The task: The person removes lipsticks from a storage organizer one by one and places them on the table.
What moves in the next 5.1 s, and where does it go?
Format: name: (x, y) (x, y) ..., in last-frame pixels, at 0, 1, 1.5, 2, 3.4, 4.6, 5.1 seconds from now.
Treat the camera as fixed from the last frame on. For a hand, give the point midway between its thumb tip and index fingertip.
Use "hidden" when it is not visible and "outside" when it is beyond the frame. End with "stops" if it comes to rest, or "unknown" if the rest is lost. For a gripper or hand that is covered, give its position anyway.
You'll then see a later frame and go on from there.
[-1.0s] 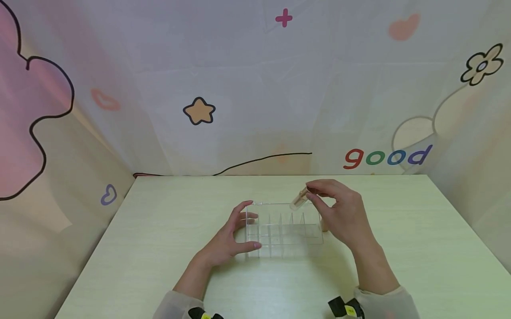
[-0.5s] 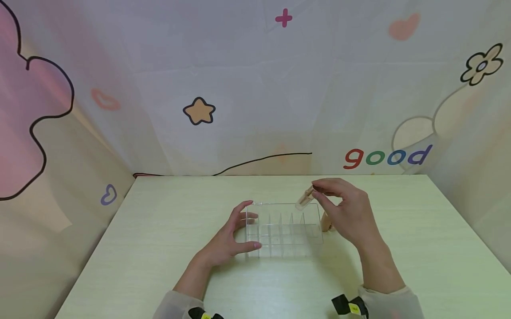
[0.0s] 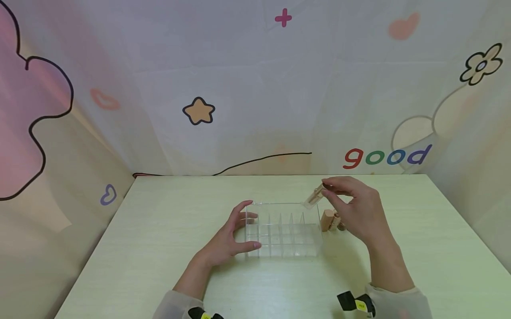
slim beige lipstick with clear casing: (315, 196) (334, 194) (342, 195) (349, 195) (371, 197) (375, 203) (375, 206)
right hand: (321, 186) (337, 183) (343, 183) (351, 183) (371, 184) (372, 189) (370, 194)

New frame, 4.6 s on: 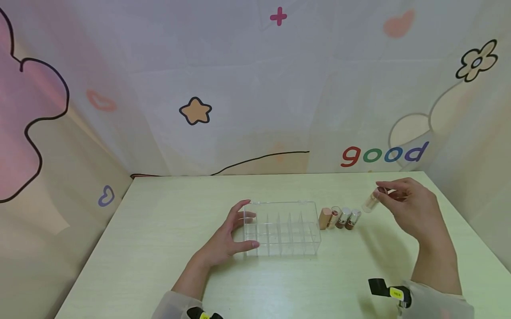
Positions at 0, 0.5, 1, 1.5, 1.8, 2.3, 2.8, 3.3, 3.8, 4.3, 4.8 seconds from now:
slim beige lipstick with clear casing: (372, 201) (372, 204) (370, 208) (369, 210) (367, 212) (364, 214) stops
right hand: (370, 186) (367, 192) (364, 196) (361, 198) (360, 199) (359, 202) (357, 205) stops

